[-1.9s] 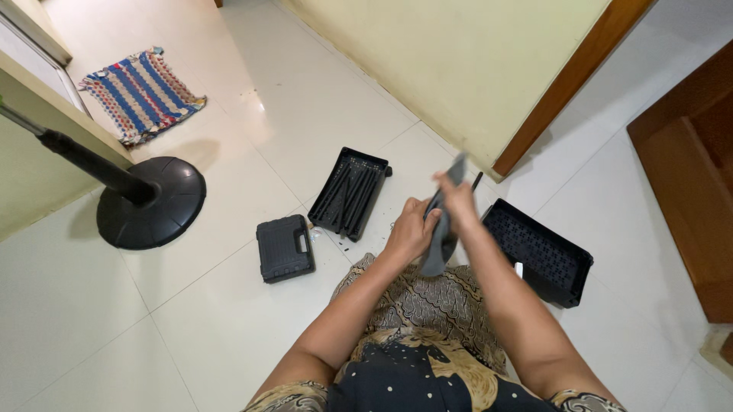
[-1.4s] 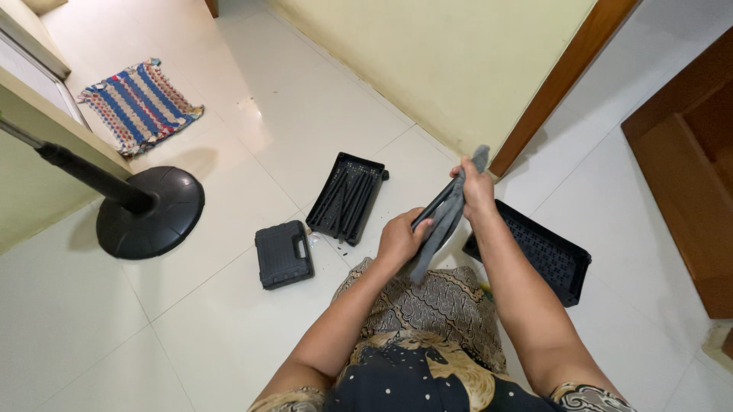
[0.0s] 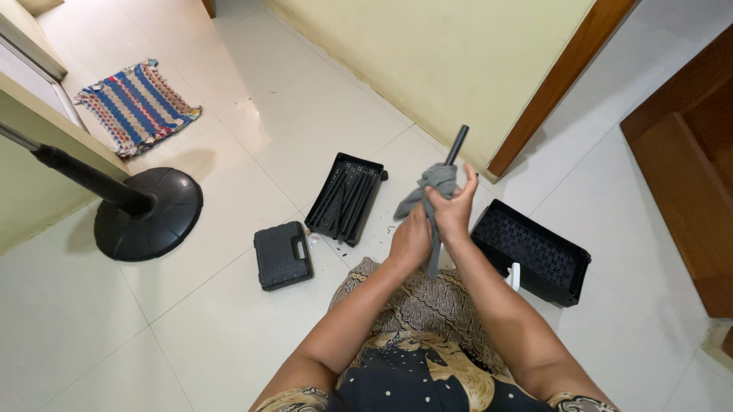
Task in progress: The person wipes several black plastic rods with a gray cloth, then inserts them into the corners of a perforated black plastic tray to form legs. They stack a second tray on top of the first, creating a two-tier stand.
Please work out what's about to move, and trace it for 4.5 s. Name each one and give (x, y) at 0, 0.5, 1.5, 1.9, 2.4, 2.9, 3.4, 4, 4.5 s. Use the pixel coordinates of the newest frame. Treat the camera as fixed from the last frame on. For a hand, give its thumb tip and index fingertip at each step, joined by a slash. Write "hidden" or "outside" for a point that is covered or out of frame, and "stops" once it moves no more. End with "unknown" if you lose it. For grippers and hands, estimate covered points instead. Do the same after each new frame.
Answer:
gray cloth: (431, 195) (441, 186) (403, 242) (404, 243) (440, 231) (439, 246) (439, 245) (421, 217) (427, 226)
black plastic rod: (444, 167) (435, 188) (373, 196) (362, 207) (337, 210) (338, 201) hidden hidden hidden
black plastic rod: (464, 193) (464, 193) (464, 193) (464, 193) (464, 193) (464, 193) (460, 188) (435, 160) (406, 145)
left hand: (431, 215)/(426, 204) (422, 205)/(427, 212) (359, 178)/(371, 179) (341, 190)/(356, 190) (341, 219)/(335, 205) (343, 214)/(337, 201) (360, 206)/(353, 191) (411, 182)/(410, 179) (412, 162)/(418, 160)
right hand: (430, 188)/(464, 168) (456, 167)/(457, 165) (396, 236)/(403, 211) (401, 239)/(405, 217) (443, 211)/(449, 208) (454, 205)/(458, 219) (434, 211)/(443, 211) (422, 195)/(422, 187) (434, 194)/(436, 193)

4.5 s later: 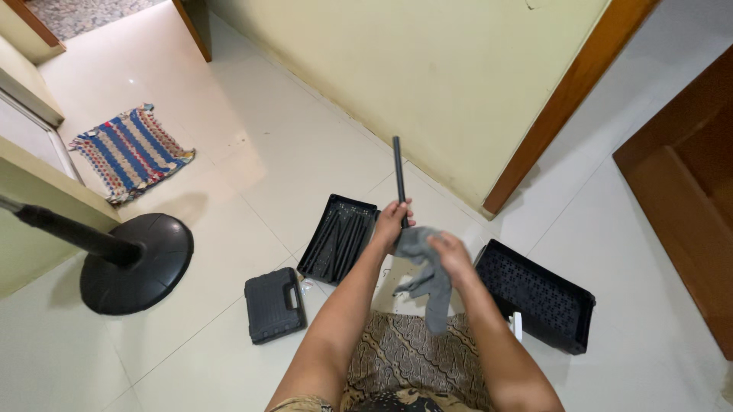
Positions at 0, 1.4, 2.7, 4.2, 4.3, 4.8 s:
gray cloth: (426, 269) (454, 227) (455, 234) (448, 221) (443, 224) (427, 235)
black plastic rod: (401, 187) (446, 239) (442, 242) (439, 241) (439, 241) (443, 207)
left hand: (407, 203)/(413, 200) (435, 250)/(451, 268) (434, 268)/(426, 274) (423, 256)/(438, 274) (428, 255)/(439, 271) (421, 246)/(414, 246)
right hand: (432, 236)/(434, 234) (480, 203)/(467, 199) (477, 196)/(472, 196) (479, 194)/(456, 191) (473, 198)/(452, 197) (432, 228)/(423, 229)

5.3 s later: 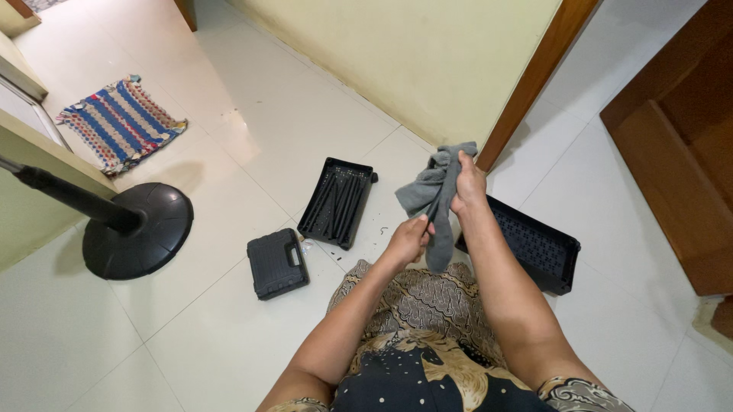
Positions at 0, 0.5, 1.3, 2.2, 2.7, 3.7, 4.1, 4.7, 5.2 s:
gray cloth: (435, 195) (416, 189) (403, 247) (396, 219) (429, 224) (403, 225) (427, 254) (407, 228) (432, 247)
black plastic rod: (434, 206) (433, 169) (380, 181) (368, 189) (386, 209) (393, 220) (352, 213) (379, 203) (374, 219)
left hand: (424, 215)/(431, 232) (413, 199)/(425, 221) (356, 140)/(369, 147) (319, 139)/(337, 152) (320, 155)/(338, 168) (350, 175)/(370, 185) (300, 162)/(321, 167) (335, 167)/(351, 170) (367, 184)/(369, 177)
right hand: (463, 150)/(450, 151) (433, 171)/(421, 170) (389, 215)/(393, 216) (384, 218)/(394, 209) (419, 195)/(422, 191) (393, 221)/(402, 211) (418, 221)/(417, 221) (415, 247)/(405, 232) (434, 218)/(452, 211)

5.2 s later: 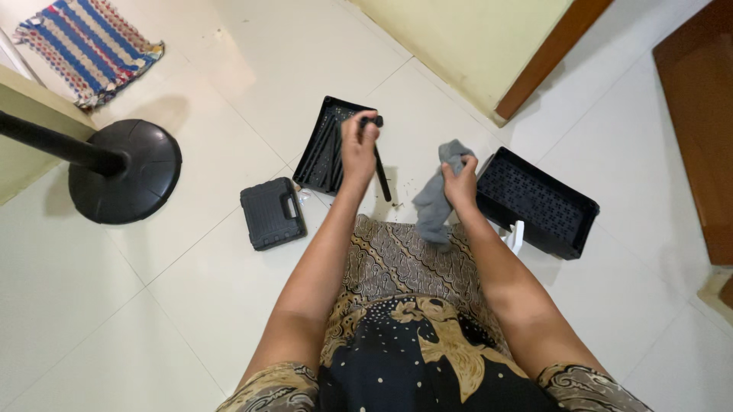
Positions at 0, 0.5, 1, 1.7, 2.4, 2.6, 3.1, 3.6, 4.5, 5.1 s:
gray cloth: (439, 195) (408, 183) (415, 177) (365, 183) (355, 197) (350, 201) (328, 191) (321, 203) stops
black plastic rod: (378, 164) (453, 156) (440, 170) (377, 138) (401, 153) (401, 167) (420, 171) (386, 174) hidden hidden
perforated black plastic tray: (336, 147) (336, 147) (336, 147) (336, 147) (348, 141) (350, 145) (381, 133) (377, 155) stops
bundle of black plastic rods: (329, 153) (329, 153) (329, 153) (329, 153) (329, 153) (329, 153) (329, 153) (329, 153) (373, 145) (382, 161)
left hand: (372, 122)/(375, 114) (456, 159)/(455, 133) (401, 203)/(428, 181) (352, 200)/(366, 184) (349, 208)/(343, 184) (341, 210)/(341, 189) (326, 205)/(329, 194) (363, 167)/(356, 158) (382, 151)/(363, 165) (376, 152)/(374, 162)
right hand: (444, 162)/(465, 154) (444, 166)/(445, 166) (431, 165)/(430, 162) (372, 142)/(369, 135) (388, 151)/(382, 149) (390, 162)/(385, 161) (409, 169)/(403, 167) (397, 172)/(402, 168) (383, 160)/(392, 139) (379, 164)/(381, 155)

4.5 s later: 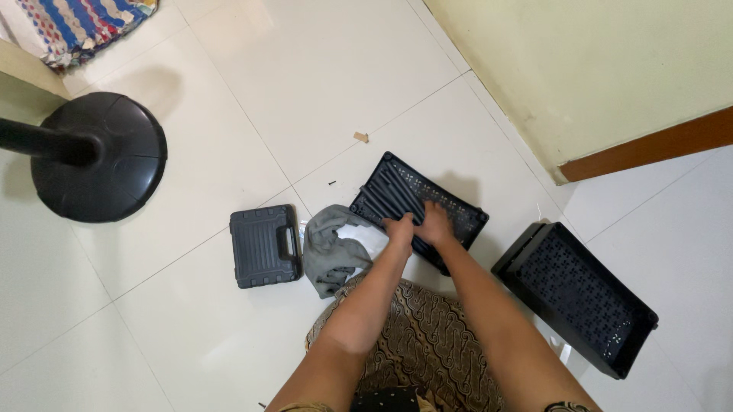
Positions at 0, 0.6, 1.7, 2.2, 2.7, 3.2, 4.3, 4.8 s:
perforated black plastic tray: (418, 212) (418, 212) (418, 212) (418, 212) (418, 212) (418, 212) (405, 227) (403, 227)
bundle of black plastic rods: (403, 206) (414, 227) (487, 221) (486, 228) (489, 260) stops
black plastic rod: hidden hidden hidden (487, 216) (448, 251) (406, 266) (426, 253) (434, 255)
left hand: (412, 212)/(385, 216) (405, 212)/(398, 216) (490, 216)/(466, 206) (452, 218)/(452, 209) (435, 228)/(427, 202) (354, 225)/(346, 207) (380, 230)/(361, 227) (379, 237)/(368, 225)
right hand: (410, 224)/(426, 199) (405, 231)/(409, 217) (478, 233)/(493, 211) (484, 230)/(496, 227) (441, 252)/(437, 239) (443, 315)/(443, 294) (477, 287)/(470, 282) (481, 268)/(472, 261)

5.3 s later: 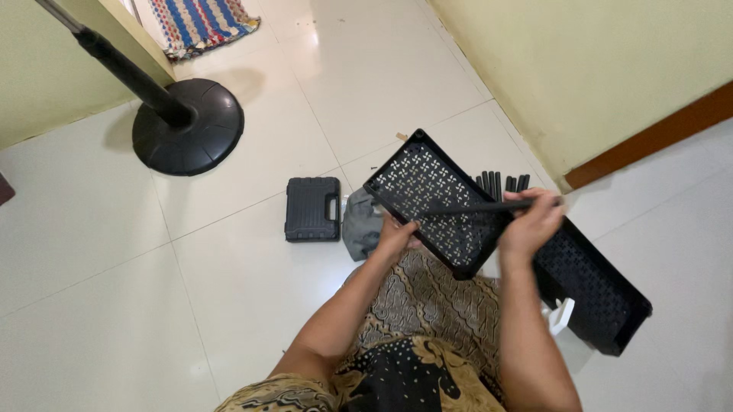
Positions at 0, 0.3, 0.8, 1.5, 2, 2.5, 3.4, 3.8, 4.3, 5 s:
perforated black plastic tray: (435, 203) (444, 211) (472, 247) (489, 235) (506, 209) (501, 222) (491, 222) (472, 200) (471, 192) (429, 197)
black plastic rod: (487, 207) (520, 211) (518, 225) (579, 282) (559, 300) (559, 285) (518, 274) (500, 256) (475, 247) (363, 188)
left hand: (416, 223)/(397, 209) (422, 241)/(400, 219) (395, 255)/(387, 255) (440, 254)/(436, 243) (439, 240)/(443, 230) (449, 247)/(447, 238) (441, 234)/(439, 229) (429, 233)/(424, 225) (421, 230)/(423, 221) (356, 194)/(368, 199)
right hand: (548, 194)/(537, 194) (512, 204)/(528, 189) (514, 224)/(513, 211) (629, 245)/(620, 235) (552, 266)/(529, 278) (543, 259)/(516, 274) (498, 271)/(478, 268) (496, 237)/(476, 251) (454, 234)/(441, 253) (501, 230)/(514, 222)

